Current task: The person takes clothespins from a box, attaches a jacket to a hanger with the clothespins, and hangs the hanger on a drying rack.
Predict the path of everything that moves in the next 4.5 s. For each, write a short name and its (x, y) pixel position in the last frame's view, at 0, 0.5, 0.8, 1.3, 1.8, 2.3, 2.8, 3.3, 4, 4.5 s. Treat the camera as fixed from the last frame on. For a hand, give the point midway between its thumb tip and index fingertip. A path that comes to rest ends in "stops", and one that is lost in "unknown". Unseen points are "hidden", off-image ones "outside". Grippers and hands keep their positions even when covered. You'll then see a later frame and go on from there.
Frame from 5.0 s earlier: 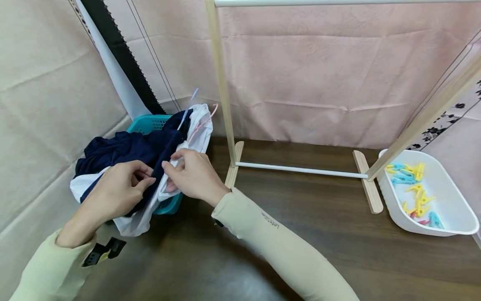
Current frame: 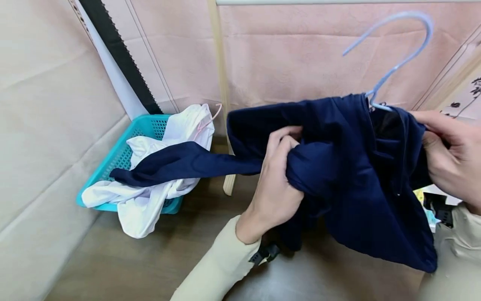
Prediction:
navy blue hooded jacket: hidden (314, 185) (307, 186) (308, 187) (313, 183) (307, 183) (305, 187) (302, 177) stops
light blue hanger: hidden (347, 118) (339, 125) (342, 126) (351, 119) (345, 114) (325, 123) (304, 104) (322, 99) (325, 99)

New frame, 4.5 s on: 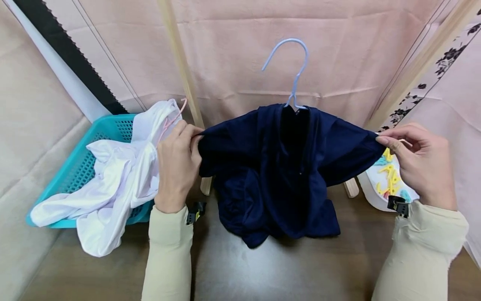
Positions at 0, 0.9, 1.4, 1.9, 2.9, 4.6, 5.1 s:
yellow clothespin: hidden hidden (382, 192) (399, 167) (385, 129) (348, 120) (348, 120)

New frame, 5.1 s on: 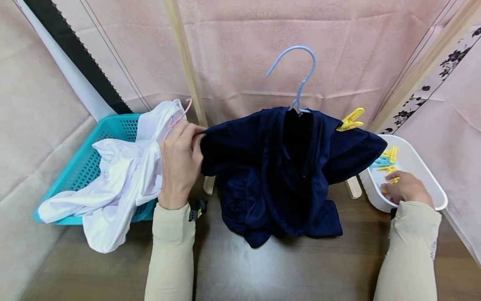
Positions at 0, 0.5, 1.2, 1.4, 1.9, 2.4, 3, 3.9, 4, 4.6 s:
navy blue hooded jacket: (282, 169) (282, 169) (282, 169) (282, 169) (281, 169) (272, 180) (269, 189) (278, 174) stops
light blue hanger: (301, 90) (301, 90) (301, 90) (301, 90) (301, 91) (304, 86) (305, 92) (301, 94) (301, 95) (297, 104)
yellow clothespin: (350, 121) (350, 121) (350, 121) (350, 121) (351, 121) (353, 120) (354, 122) (350, 125) (351, 127) (346, 146)
yellow clothespin: (388, 196) (393, 177) (396, 163) (399, 151) (372, 146) (260, 134) (218, 128) (214, 123) stops

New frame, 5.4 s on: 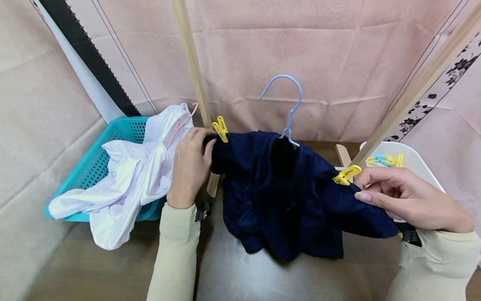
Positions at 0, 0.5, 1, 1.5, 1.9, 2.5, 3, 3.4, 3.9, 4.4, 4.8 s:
navy blue hooded jacket: (286, 191) (302, 185) (273, 165) (269, 164) (272, 163) (262, 171) (247, 158) (242, 167) (237, 161) (229, 154) (226, 150)
light blue hanger: (290, 117) (327, 84) (289, 99) (289, 100) (293, 93) (274, 50) (234, 29) (229, 42) (229, 40) stops
yellow clothespin: (347, 175) (361, 149) (287, 153) (276, 151) (278, 143) (238, 116) (210, 94) (203, 103) (198, 101) stops
yellow clothespin: (221, 130) (278, 92) (280, 97) (287, 99) (292, 92) (297, 55) (259, 25) (259, 50) (266, 49) (272, 48) (267, 51)
left hand: (213, 136) (229, 140) (302, 211) (271, 205) (270, 197) (220, 182) (204, 159) (192, 158) (185, 152) (188, 151) (183, 151)
right hand: (361, 197) (363, 185) (289, 185) (274, 179) (272, 173) (275, 168) (269, 171) (277, 168) (264, 198) (244, 195) (238, 187)

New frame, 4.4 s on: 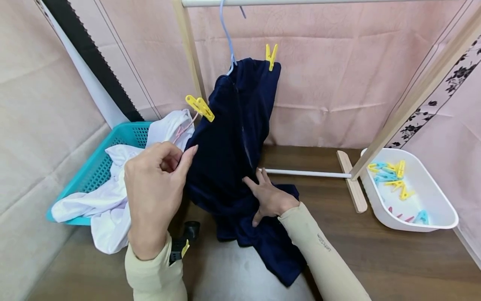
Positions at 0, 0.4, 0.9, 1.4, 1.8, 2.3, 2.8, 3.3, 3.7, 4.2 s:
navy blue hooded jacket: (229, 159) (227, 155) (238, 142) (243, 117) (245, 122) (245, 125) stops
yellow clothespin: (200, 108) (198, 107) (201, 108) (209, 112) (213, 112) (212, 112) stops
yellow clothespin: (271, 57) (267, 59) (269, 54) (271, 43) (272, 41) (273, 43) stops
white garment: (118, 181) (118, 181) (118, 181) (118, 181) (118, 181) (118, 181) (118, 181) (118, 181) (125, 170) (116, 166)
pink hanger: (189, 125) (189, 125) (189, 125) (189, 125) (189, 125) (189, 125) (189, 125) (189, 125) (188, 130) (178, 117)
left hand: (188, 156) (183, 156) (190, 157) (203, 159) (206, 161) (203, 161) (181, 175) (144, 187) (140, 197) (161, 191)
right hand: (244, 200) (239, 192) (262, 155) (269, 117) (253, 157) (257, 167) (243, 179) (181, 221) (152, 209) (158, 193)

